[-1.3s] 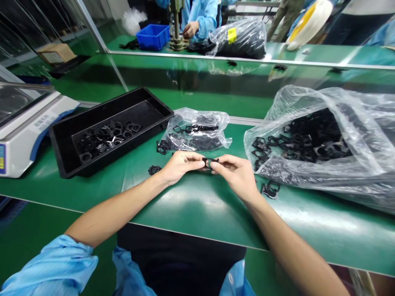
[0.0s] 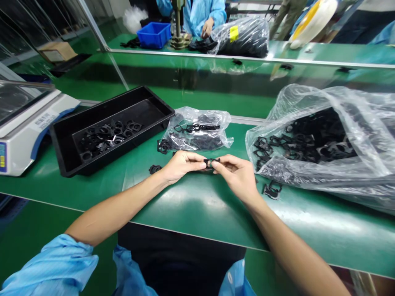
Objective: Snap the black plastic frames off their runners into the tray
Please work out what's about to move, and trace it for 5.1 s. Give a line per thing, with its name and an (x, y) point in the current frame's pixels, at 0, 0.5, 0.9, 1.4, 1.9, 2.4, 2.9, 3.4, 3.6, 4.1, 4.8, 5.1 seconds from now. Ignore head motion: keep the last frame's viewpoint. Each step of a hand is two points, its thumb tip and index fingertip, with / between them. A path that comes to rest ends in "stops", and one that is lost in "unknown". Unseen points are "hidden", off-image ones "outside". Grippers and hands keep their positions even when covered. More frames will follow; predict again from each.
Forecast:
left hand: (209, 165)/(207, 162) (208, 162)/(206, 160) (206, 168)/(206, 165) (206, 164)/(207, 164) (208, 164)/(209, 165) (210, 161)/(208, 164) (210, 160)/(206, 159) (210, 166)/(208, 157) (208, 163)/(207, 155) (207, 158)/(201, 153) (208, 161)/(204, 156) (207, 161)/(206, 157)
right hand: (209, 160)/(214, 166) (209, 160)/(213, 171) (210, 159)/(212, 173) (210, 160)/(214, 173) (211, 157)/(211, 170) (210, 162)/(212, 161) (209, 160)/(211, 161) (208, 162)/(210, 160) (208, 162)/(210, 157) (208, 161)/(209, 163) stops

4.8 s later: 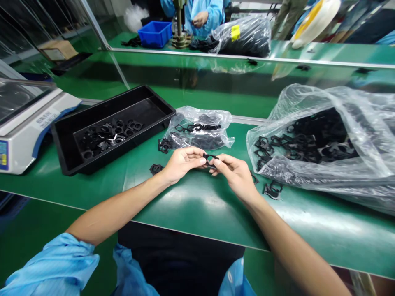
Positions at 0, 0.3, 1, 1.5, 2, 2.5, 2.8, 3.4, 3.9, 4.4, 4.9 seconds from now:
black plastic frame: (210, 160) (210, 161) (210, 165) (211, 162) (208, 162) (209, 163) (204, 153) (95, 125) hidden hidden hidden
black plastic frame: (254, 178) (254, 178) (254, 178) (254, 178) (254, 178) (254, 178) (245, 179) (231, 181) (209, 173) (220, 170) (210, 169)
left hand: (209, 160)/(205, 155) (208, 160)/(207, 156) (210, 167)/(209, 163) (208, 161)/(206, 157) (208, 160)/(204, 157) (207, 160)/(204, 160) (202, 150)/(200, 149) (99, 125)/(100, 121) (181, 163)/(179, 158) (202, 150)/(203, 153) (201, 165)/(205, 164)
right hand: (212, 158)/(210, 164) (213, 158)/(209, 166) (212, 159)/(210, 165) (213, 159)/(211, 159) (210, 161)/(212, 160) (210, 160)/(211, 161) (216, 153)/(214, 156) (236, 181)/(232, 184) (203, 171)/(201, 167) (211, 162)/(211, 170) (207, 167)/(209, 177)

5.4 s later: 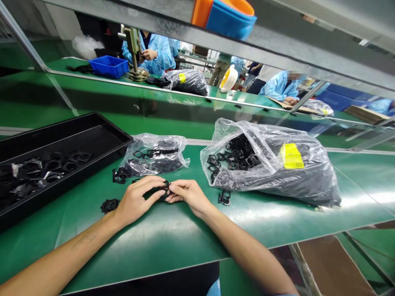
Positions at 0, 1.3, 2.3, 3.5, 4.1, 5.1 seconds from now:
black plastic frame: (165, 190) (161, 185) (163, 186) (165, 189) (160, 184) (161, 186)
left hand: (162, 189)/(165, 186) (160, 187)/(164, 180) (159, 185)/(159, 186) (157, 187)/(164, 187) (158, 182)/(156, 183) (162, 184)/(162, 182)

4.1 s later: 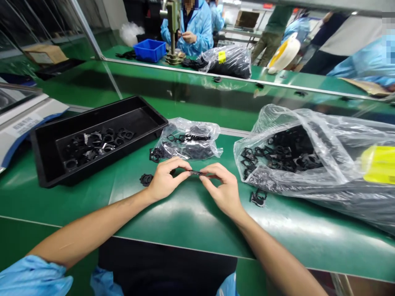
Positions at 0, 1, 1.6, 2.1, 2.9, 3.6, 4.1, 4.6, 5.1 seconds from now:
left hand: (191, 170)/(189, 171) (195, 173)/(194, 171) (196, 179)/(193, 175) (197, 176)/(192, 175) (195, 176)/(190, 172) (195, 171)/(191, 169) (196, 177)/(192, 171) (197, 179)/(194, 175) (197, 174)/(193, 176)
right hand: (201, 174)/(199, 174) (198, 173)/(200, 177) (195, 174)/(203, 179) (199, 175)/(203, 182) (193, 181)/(194, 179) (196, 173)/(195, 176) (201, 177)/(200, 183) (200, 180)/(199, 187) (198, 174)/(199, 178)

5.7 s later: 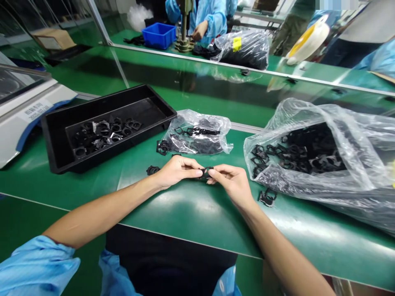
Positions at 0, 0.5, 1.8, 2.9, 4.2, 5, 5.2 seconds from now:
black plastic frame: (206, 173) (206, 172) (207, 171) (205, 172) (204, 167) (199, 167) (190, 149)
left hand: (205, 173)/(202, 171) (204, 170)/(201, 169) (208, 169)/(203, 166) (203, 171)/(200, 168) (203, 166)/(199, 162) (203, 167)/(197, 163) (183, 150)/(183, 145)
right hand: (207, 170)/(209, 173) (207, 169)/(209, 173) (209, 171)/(211, 170) (207, 168)/(211, 168) (209, 166)/(209, 167) (207, 170)/(207, 167) (210, 161)/(210, 164)

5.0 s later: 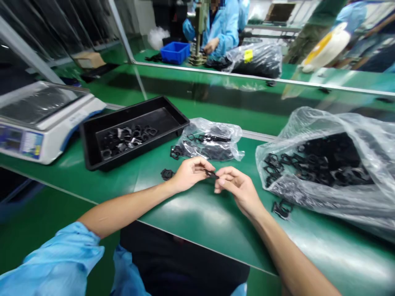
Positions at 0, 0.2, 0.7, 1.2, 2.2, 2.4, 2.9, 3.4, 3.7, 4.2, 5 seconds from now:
black plastic frame: (211, 173) (203, 156) hidden hidden hidden hidden hidden hidden hidden hidden hidden
black plastic frame: (282, 209) (282, 209) (282, 209) (253, 200) (202, 183) (206, 189) (221, 188) (212, 180) stops
thin black plastic ring insert: (167, 174) (167, 174) (167, 174) (167, 174) (165, 177) (171, 182) (216, 187) (209, 178) stops
left hand: (215, 174)/(209, 170) (196, 157)/(196, 152) (150, 148)/(155, 143) (162, 182)/(169, 175) (166, 180)/(167, 174) (165, 184)/(168, 182) (216, 181)/(226, 183) (208, 174)/(212, 175) (207, 170)/(208, 171) stops
right hand: (219, 177)/(219, 174) (222, 168)/(222, 172) (211, 176)/(214, 181) (267, 212)/(265, 208) (205, 184)/(194, 175) (205, 190)/(195, 184) (211, 183)/(211, 183) (214, 182)/(215, 175) (213, 177)/(213, 173) (211, 180)/(216, 181) (211, 180)/(216, 181)

